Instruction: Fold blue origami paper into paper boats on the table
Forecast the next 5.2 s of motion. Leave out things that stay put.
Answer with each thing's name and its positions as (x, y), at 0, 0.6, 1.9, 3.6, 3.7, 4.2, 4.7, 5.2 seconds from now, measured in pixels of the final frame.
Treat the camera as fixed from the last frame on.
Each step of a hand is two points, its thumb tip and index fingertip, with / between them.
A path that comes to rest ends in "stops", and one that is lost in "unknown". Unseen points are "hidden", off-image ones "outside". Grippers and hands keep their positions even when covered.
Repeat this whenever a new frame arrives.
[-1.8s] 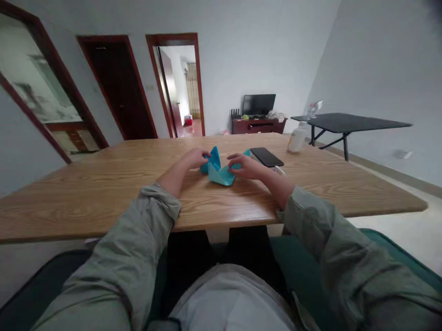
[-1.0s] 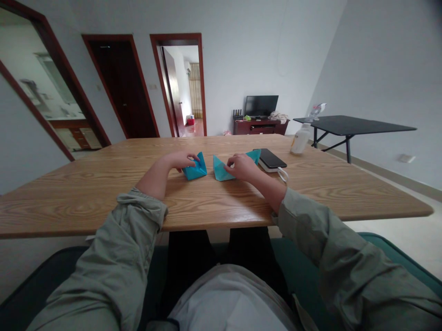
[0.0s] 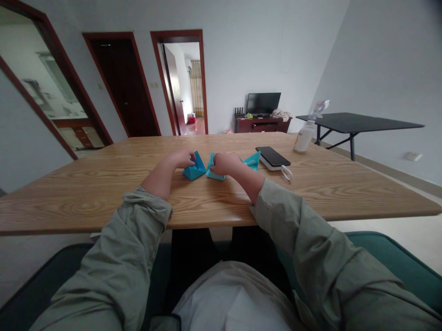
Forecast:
dark blue paper boat: (196, 169) (188, 173) (192, 171) stops
light blue origami paper: (251, 162) (238, 163) (232, 165) (215, 146) (211, 143) (211, 143) (215, 146) (210, 144)
left hand: (193, 165)/(195, 162) (190, 167)/(192, 164) (213, 168)/(206, 159) (215, 131)/(218, 130) (215, 134)/(216, 131) (206, 138)/(205, 139) (204, 133)/(214, 141) (211, 140)/(207, 143)
right hand: (209, 168)/(215, 165) (231, 167)/(234, 164) (225, 172)/(225, 164) (217, 140)/(218, 138) (213, 147)/(214, 142) (226, 139)/(230, 122) (220, 142)/(227, 135) (216, 145)/(217, 143)

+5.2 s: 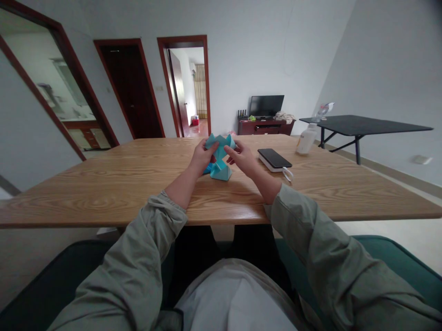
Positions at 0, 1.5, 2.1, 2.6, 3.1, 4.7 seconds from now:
light blue origami paper: (220, 145) (223, 156) (220, 149) (219, 154) (221, 146) (224, 147)
left hand: (220, 141)/(216, 144) (225, 149)/(223, 152) (223, 149)/(223, 145) (222, 151)/(222, 150) unknown
right hand: (225, 146)/(225, 145) (227, 145)/(228, 153) (221, 155)/(219, 139) (217, 166)/(218, 143) (217, 158)/(222, 141) (222, 153)/(226, 135)

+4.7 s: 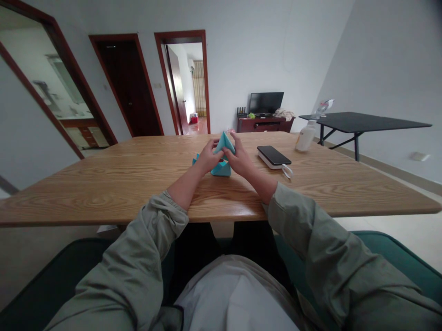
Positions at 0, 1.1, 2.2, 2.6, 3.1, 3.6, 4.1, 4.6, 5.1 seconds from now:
light blue origami paper: (224, 144) (222, 145) (233, 149) (232, 150) (221, 147) (218, 143) (219, 144) (222, 145) (225, 147)
left hand: (226, 151)/(224, 142) (218, 143)/(215, 140) (226, 145)/(220, 147) (230, 152)/(227, 153) (219, 142)/(215, 143) (217, 139)/(213, 137) (218, 140)/(216, 140) (223, 146)/(221, 144) (227, 147)/(222, 146)
right hand: (221, 150)/(226, 132) (228, 155)/(223, 137) (226, 143)/(227, 148) (224, 147)/(225, 142) (226, 149)/(225, 142) (226, 145)/(228, 145) (223, 150)/(229, 136) (226, 148)/(231, 130) (231, 149)/(237, 129)

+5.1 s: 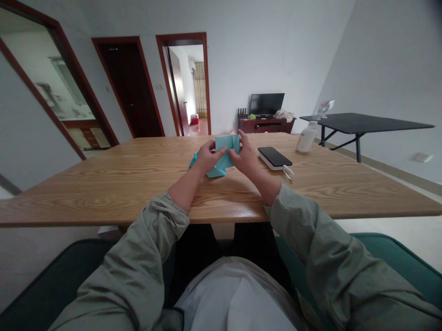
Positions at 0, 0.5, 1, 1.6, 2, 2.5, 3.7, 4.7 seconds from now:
left hand: (227, 149)/(223, 147) (222, 142)/(229, 147) (224, 147)/(216, 130) (218, 150)/(221, 141) (213, 140)/(212, 143) (219, 146)/(221, 145) (217, 149)/(216, 147) (220, 145)/(221, 144)
right hand: (231, 150)/(238, 130) (235, 147)/(239, 128) (235, 144)/(231, 136) (236, 140)/(234, 140) (237, 141)/(236, 142) (230, 147)/(231, 132) (238, 143)/(237, 139) (239, 145)/(234, 139)

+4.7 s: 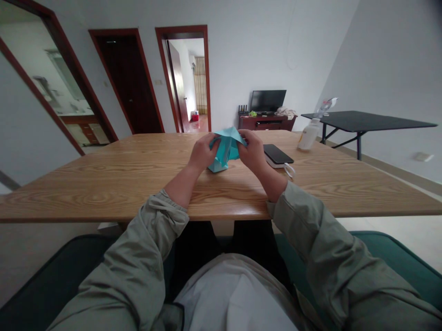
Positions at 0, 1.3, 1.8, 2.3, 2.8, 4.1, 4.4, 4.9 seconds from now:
light blue origami paper: (227, 144) (225, 142) (229, 145) (227, 140) (235, 135) (245, 120) (226, 111) (223, 130)
left hand: (220, 141)/(221, 140) (214, 139)/(219, 134) (225, 144)/(225, 143) (225, 142)/(227, 140) (224, 140)/(224, 140) (217, 148)/(210, 136) (211, 130)/(210, 125) (196, 130)/(195, 132)
right hand: (239, 141)/(235, 135) (238, 134)/(232, 127) (232, 138)/(230, 129) (236, 131)/(232, 130) (247, 128)/(247, 135) (261, 119)/(256, 121) (245, 116)/(237, 119) (256, 125)/(253, 131)

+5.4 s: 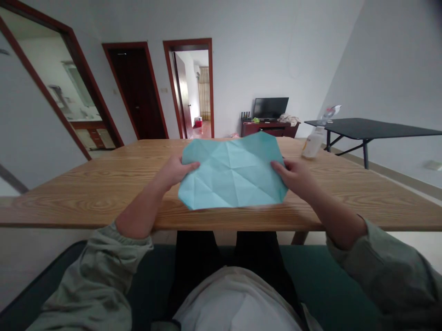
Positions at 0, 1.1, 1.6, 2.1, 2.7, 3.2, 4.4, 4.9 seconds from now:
light blue origami paper: (233, 172) (240, 204) (241, 199) (228, 204) (231, 198) stops
left hand: (201, 164)/(198, 162) (238, 219)/(237, 201) (231, 216)/(238, 198) (212, 200)/(204, 184) (208, 191)/(201, 179) (207, 190)/(205, 184) (280, 239)/(277, 210) (282, 243)/(282, 217)
right hand: (271, 163)/(277, 176) (262, 196)/(267, 199) (208, 207)/(211, 191) (245, 203)/(248, 186) (278, 209)/(285, 216) (281, 215)/(285, 220) (277, 208)/(277, 213) (221, 186)/(220, 178)

